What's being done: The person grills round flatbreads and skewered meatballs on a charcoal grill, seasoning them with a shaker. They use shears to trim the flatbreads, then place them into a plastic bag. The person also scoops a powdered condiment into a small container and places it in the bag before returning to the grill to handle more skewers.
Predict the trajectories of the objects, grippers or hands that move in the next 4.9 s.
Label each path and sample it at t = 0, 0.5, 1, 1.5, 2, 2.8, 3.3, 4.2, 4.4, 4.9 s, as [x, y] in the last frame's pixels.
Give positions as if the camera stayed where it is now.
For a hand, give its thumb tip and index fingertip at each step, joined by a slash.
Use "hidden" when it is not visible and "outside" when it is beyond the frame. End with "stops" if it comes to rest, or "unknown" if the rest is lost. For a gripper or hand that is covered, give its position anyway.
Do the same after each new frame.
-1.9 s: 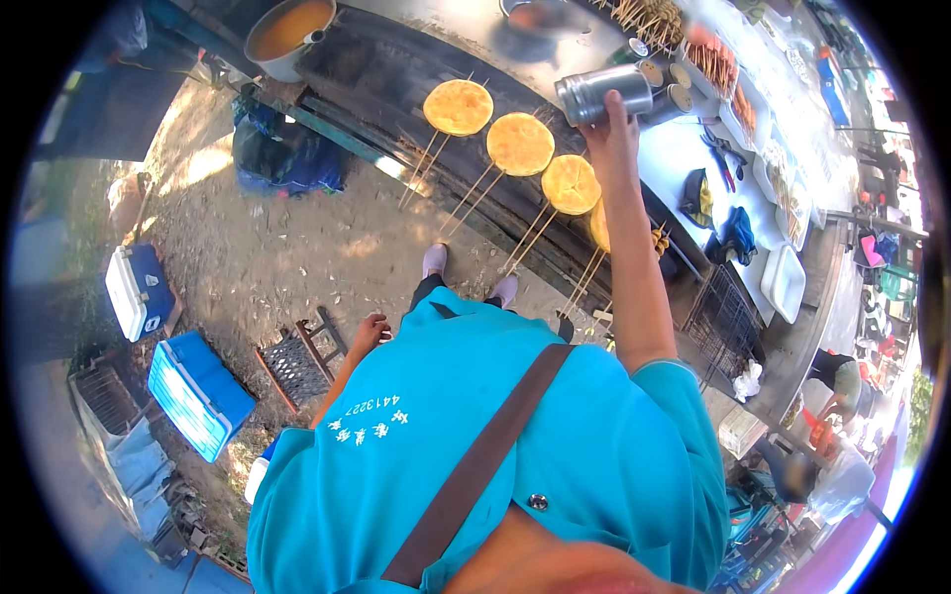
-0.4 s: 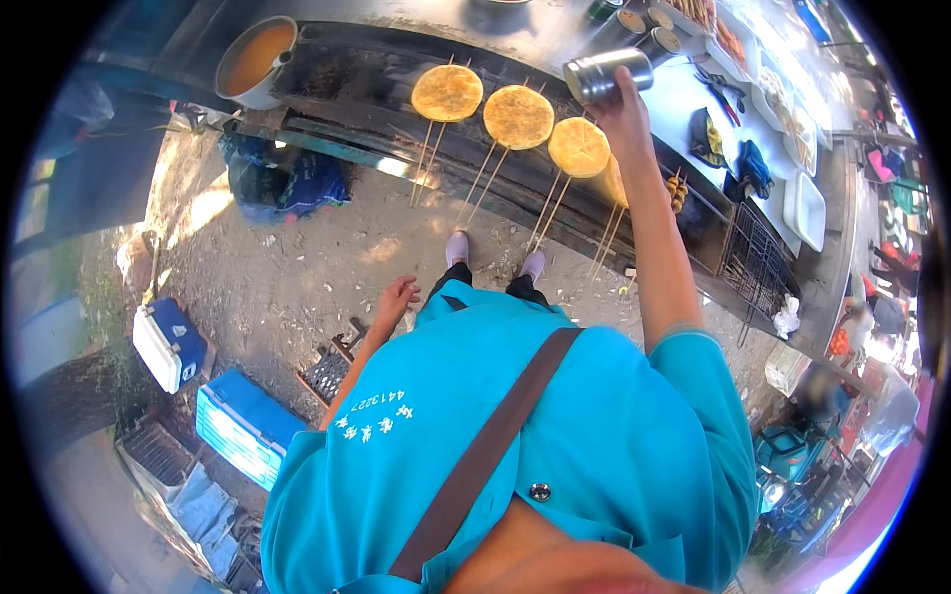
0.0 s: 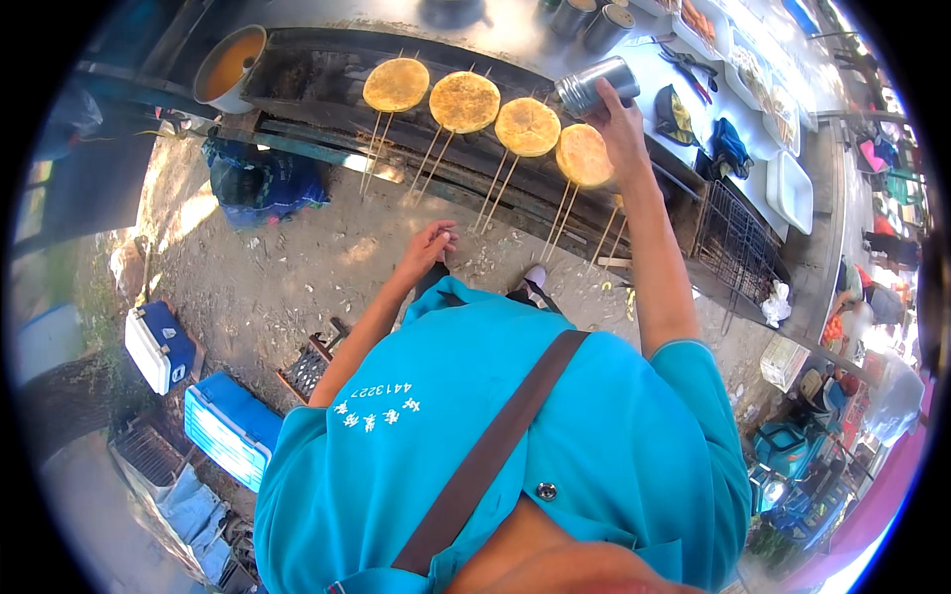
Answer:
small steel seasoning shaker: [596, 88] [632, 97] [661, 116] [649, 110] [644, 126] [578, 66] [562, 68] [506, 38] [517, 51] [421, 29]
left hand: [447, 240]/[454, 229] [524, 241]/[520, 224] [530, 220]/[527, 194] [548, 218]/[560, 211] [550, 221]/[547, 206] [499, 204]/[504, 189] [456, 193]/[442, 162] [437, 177]/[444, 168] [422, 182]/[430, 175] [376, 171]/[355, 145]
right hand: [603, 80]/[597, 79] [642, 98]/[629, 96] [676, 118]/[659, 113] [662, 108]/[648, 105] [661, 125]/[637, 118] [589, 65]/[580, 62] [577, 65]/[561, 65] [513, 30]/[509, 32] [530, 45]/[522, 51] [420, 22]/[425, 26]

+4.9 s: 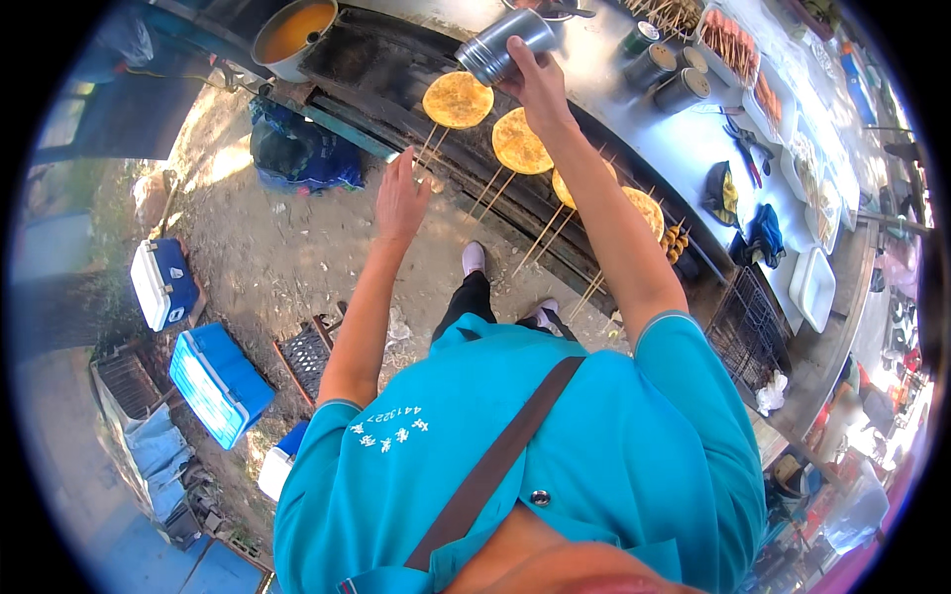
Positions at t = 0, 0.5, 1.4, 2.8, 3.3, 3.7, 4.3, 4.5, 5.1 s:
small steel seasoning shaker: [505, 48] [516, 32] [493, 60] [756, 276] [735, 263] [745, 253] [719, 260] [736, 218] [716, 182]
left hand: [423, 177]/[409, 145] [420, 173]/[421, 151] [404, 181]/[419, 177] [609, 297]/[610, 271] [604, 294]/[609, 270] [616, 303]/[631, 295] [616, 299]/[630, 290] [602, 294]/[617, 294] [591, 286]/[602, 278]
right hand: [507, 41]/[510, 44] [521, 29]/[525, 31] [497, 53]/[501, 58] [766, 280]/[749, 259] [744, 265]/[730, 246] [751, 254]/[740, 239] [730, 260]/[714, 248] [749, 210]/[733, 198] [680, 86]/[700, 67]

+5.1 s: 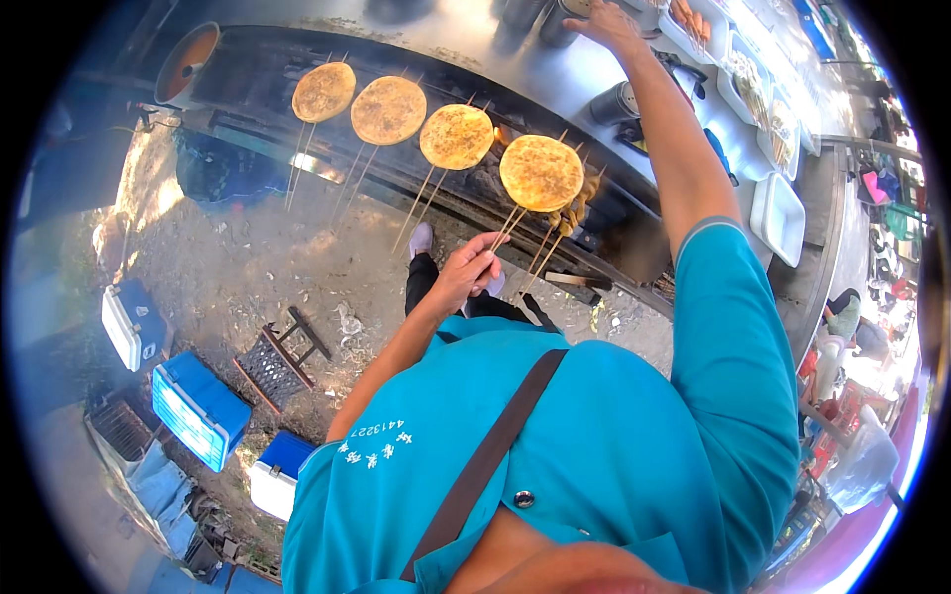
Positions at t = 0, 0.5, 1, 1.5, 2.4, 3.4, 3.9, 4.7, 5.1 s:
large steel seasoning shaker: [563, 21] [564, 44] [644, 124] [609, 105] [618, 125] [717, 318] [551, 85] [547, 59] [527, 86]
round skewered flatbread: [541, 172] [513, 151] [530, 170] [530, 163] [531, 180] [697, 271] stops
left hand: [490, 249]/[505, 238] [463, 243]/[475, 227] [483, 243]/[493, 228] [483, 243]/[483, 222] [476, 244]/[490, 233] [627, 310]/[635, 292] [425, 216]/[408, 187] [425, 212]/[438, 204] [424, 218]/[435, 209]
right hand: [568, 15]/outside [557, 12]/outside [655, 121]/[639, 107] [614, 98]/[607, 91] [621, 110]/[611, 110] [735, 339]/[720, 287] [573, 80]/[564, 71] [557, 55]/[554, 42] [531, 80]/[539, 67]

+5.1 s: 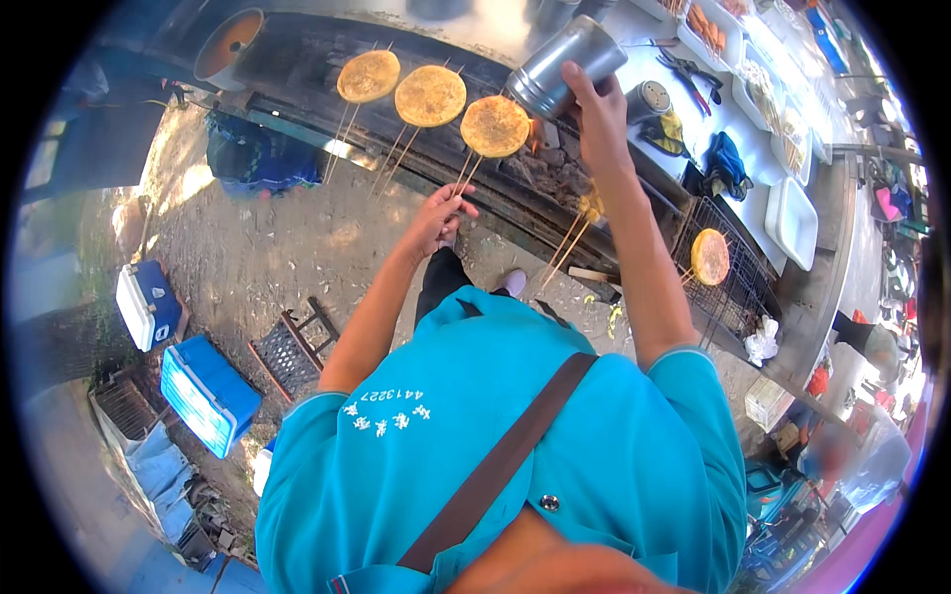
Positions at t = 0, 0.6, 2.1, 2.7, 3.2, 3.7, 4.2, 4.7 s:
large steel seasoning shaker: [566, 68] [735, 340] [650, 143] [649, 148] [682, 127] [570, 56] [566, 83] [612, 61]
round skewered flatbread: [369, 76] [369, 76] [369, 76] [369, 76] [476, 103] [500, 123] stops
round skewered flatbread: [429, 95] [429, 95] [564, 156] stops
round skewered flatbread: [495, 126] [719, 263] stops
left hand: [458, 198]/[469, 191] [660, 291]/[666, 291] [521, 225]/[534, 224] [344, 156]/[324, 133] [433, 186]/[445, 178] [460, 197]/[473, 191] [461, 193]/[465, 187] [460, 191]/[461, 171]
right hand: [569, 65]/[573, 58] [758, 366]/[740, 319] [670, 145]/[656, 135] [672, 151]/[656, 141] [710, 136]/[692, 120] [581, 54]/[577, 50] [588, 81]/[575, 76] [635, 68]/[614, 56]

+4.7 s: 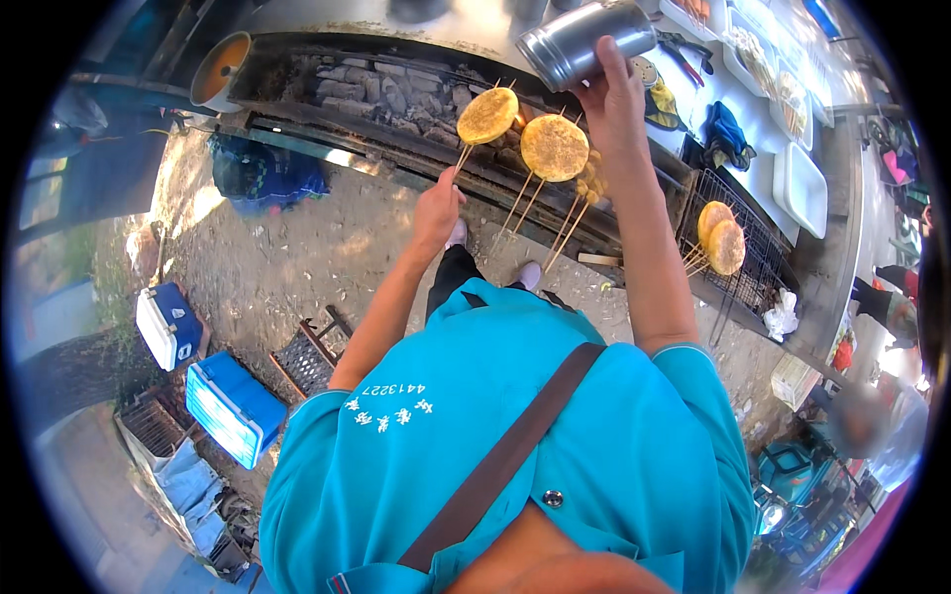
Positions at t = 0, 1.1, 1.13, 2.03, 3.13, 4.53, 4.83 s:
large steel seasoning shaker: [585, 42] [590, 90] [597, 97] [626, 89] [650, 191] [664, 127] [683, 143]
left hand: [457, 190]/[457, 170] [495, 221]/[498, 215] [502, 223]/[502, 211] [517, 216]/[530, 208] [508, 217]/[501, 194] [558, 234]/[559, 213] [562, 238]/[569, 222]
right hand: [607, 45]/[589, 38] [606, 83]/[591, 83] [614, 89]/[598, 88] [654, 98]/[636, 92] [700, 199]/[659, 173] [686, 134]/[669, 127] [706, 144]/[684, 132]

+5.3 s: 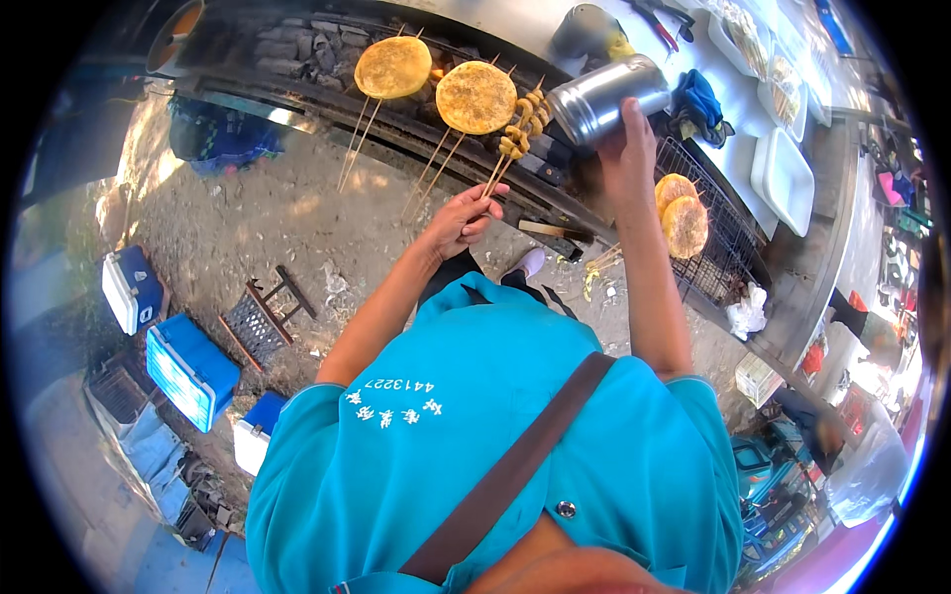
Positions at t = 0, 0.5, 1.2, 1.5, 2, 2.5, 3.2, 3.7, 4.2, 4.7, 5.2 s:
large steel seasoning shaker: [608, 99] [614, 68] [542, 13] stops
round skewered flatbread: [475, 97] [475, 97] [477, 94] [444, 70] [599, 82] [589, 107] [406, 63] stops
pair of meatball skewers: [525, 123] [526, 118] [526, 120] [526, 120] [526, 120] [526, 120] [526, 120] [526, 120] [488, 99] stops
left hand: [486, 197]/[503, 188] [479, 192]/[501, 187] [428, 166]/[436, 178] [420, 172]/[418, 184] [484, 195]/[490, 188] [373, 133]/[384, 128] [360, 136]/[382, 138] [480, 200]/[463, 159] [455, 175]/[473, 165] [450, 169]/[465, 157] [432, 195]/[411, 153]
right hand: [636, 99]/[618, 88] [646, 59]/[619, 52] outside [556, 48]/[552, 58] [546, 175]/[531, 174] [551, 202]/[536, 203] [391, 148]/[392, 162] [516, 242]/[500, 256] [555, 265]/[538, 273] [546, 253]/[534, 257] [551, 13]/outside

